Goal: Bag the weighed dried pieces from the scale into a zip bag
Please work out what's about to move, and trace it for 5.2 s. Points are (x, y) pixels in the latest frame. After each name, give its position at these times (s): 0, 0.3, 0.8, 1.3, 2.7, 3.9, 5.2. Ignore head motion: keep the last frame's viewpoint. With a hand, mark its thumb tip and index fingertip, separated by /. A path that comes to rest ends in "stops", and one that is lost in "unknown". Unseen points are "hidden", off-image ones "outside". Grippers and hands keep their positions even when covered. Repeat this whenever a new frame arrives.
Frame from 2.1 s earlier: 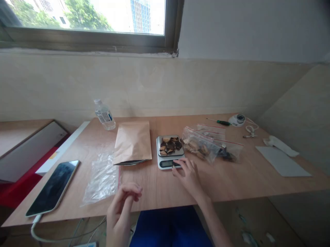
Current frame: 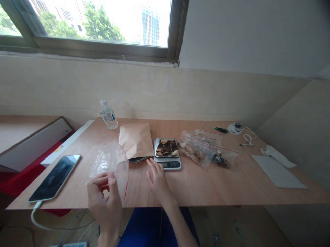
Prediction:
clear zip bag with red seal: (112, 169) (110, 170) (137, 169) (131, 170) (148, 166) stops
bunch of dried brown peel pieces: (167, 148) (167, 148) (167, 148) (167, 148) (166, 147) (163, 149) (154, 160)
left hand: (112, 174)/(111, 181) (109, 177)/(107, 181) (134, 174)/(136, 179) (121, 171)/(127, 172) (144, 162)/(146, 157) (142, 161)/(143, 155) (146, 163)/(147, 156)
right hand: (149, 173)/(146, 160) (134, 168)/(132, 157) (140, 173)/(140, 169) (158, 180)/(154, 180) (174, 149)/(171, 150) (158, 151)/(162, 144) (153, 152)/(145, 146)

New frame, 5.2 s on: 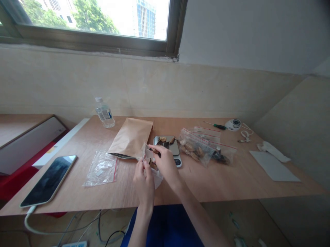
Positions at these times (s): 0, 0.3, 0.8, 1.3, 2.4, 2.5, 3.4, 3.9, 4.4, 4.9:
bunch of dried brown peel pieces: (155, 158) (148, 160) (145, 167) (146, 167) (147, 164) (148, 165) (147, 165) (150, 163) stops
left hand: (147, 162)/(147, 155) (141, 162)/(144, 157) (136, 163)/(138, 157) (138, 164)/(140, 157) (141, 163)/(142, 157) stops
right hand: (153, 150)/(146, 145) (145, 161)/(141, 152) (156, 148)/(157, 143) (165, 146)/(161, 147) (150, 147)/(147, 143) (154, 144)/(151, 141) (159, 144)/(158, 143) (155, 141)/(152, 142) (165, 147)/(166, 141) (164, 143)/(161, 143)

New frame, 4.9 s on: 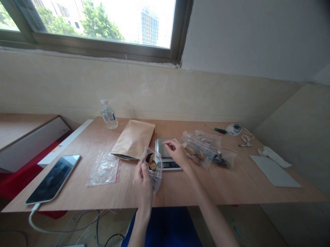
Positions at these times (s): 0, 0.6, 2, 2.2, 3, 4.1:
clear zip bag with red seal: (153, 169) (153, 171) (153, 167) (158, 172) (168, 173) (168, 174)
bunch of dried brown peel pieces: (152, 163) (152, 165) (153, 168) (157, 177) (169, 176) (169, 178)
left hand: (144, 164)/(145, 158) (143, 165)/(145, 158) (142, 167)/(143, 158) (146, 169)/(154, 165) (155, 162)/(157, 162) (153, 163)/(153, 164)
right hand: (166, 145)/(163, 145) (149, 158)/(147, 159) (156, 188)/(162, 160) (159, 177)/(157, 166) (182, 162)/(180, 164) (185, 163)/(183, 165)

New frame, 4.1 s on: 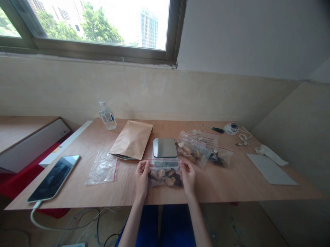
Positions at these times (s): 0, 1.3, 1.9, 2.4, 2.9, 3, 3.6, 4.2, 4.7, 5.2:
left hand: (149, 163)/(150, 163) (150, 163)/(152, 164) (154, 164)/(154, 164) (154, 164)/(155, 165) (156, 165)/(157, 165) (157, 166)/(157, 165) (159, 167)/(159, 167) stops
right hand: (182, 162)/(180, 164) (185, 162)/(182, 163) (181, 163)/(179, 162) (182, 163)/(180, 162) (177, 164)/(176, 163) (178, 164)/(176, 163) (174, 167)/(172, 167) stops

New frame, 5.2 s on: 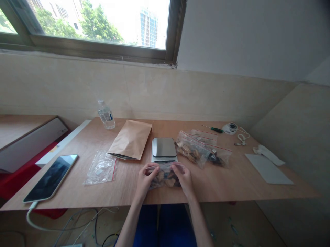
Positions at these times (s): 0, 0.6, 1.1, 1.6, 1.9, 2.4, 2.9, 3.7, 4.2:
right hand: (173, 166)/(172, 164) (172, 166)/(171, 167) (172, 166)/(171, 168) (170, 169)/(169, 170) (170, 169)/(169, 170) (170, 169)/(169, 169) (168, 169)/(166, 168) (173, 169)/(174, 160) (164, 167)/(163, 170)

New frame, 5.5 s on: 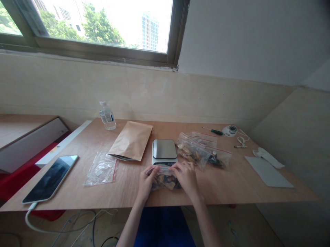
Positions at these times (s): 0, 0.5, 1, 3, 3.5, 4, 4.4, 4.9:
clear zip bag with red seal: (166, 178) (180, 175) (197, 162) (197, 159) stops
brown kraft paper pouch: (131, 141) (131, 141) (131, 141) (140, 157) (139, 153) (140, 149) (140, 148) (138, 143)
bunch of dried brown peel pieces: (167, 181) (182, 177) (196, 166) stops
small handful of dark dried peel: hidden hidden hidden hidden hidden (144, 164) (146, 164) (155, 168)
left hand: (158, 167)/(161, 170) (145, 164)/(159, 173) (147, 165)/(158, 170) (145, 175)/(151, 170) (141, 167)/(147, 162) (139, 160)/(144, 156) (141, 158)/(145, 155) (135, 152)/(138, 150)
right hand: (172, 166)/(172, 171) (198, 165)/(197, 166) (199, 166)/(204, 158) (144, 172)/(136, 171) (142, 166)/(135, 163) (147, 168)/(139, 164) (148, 168)/(140, 165) (160, 171)/(151, 169)

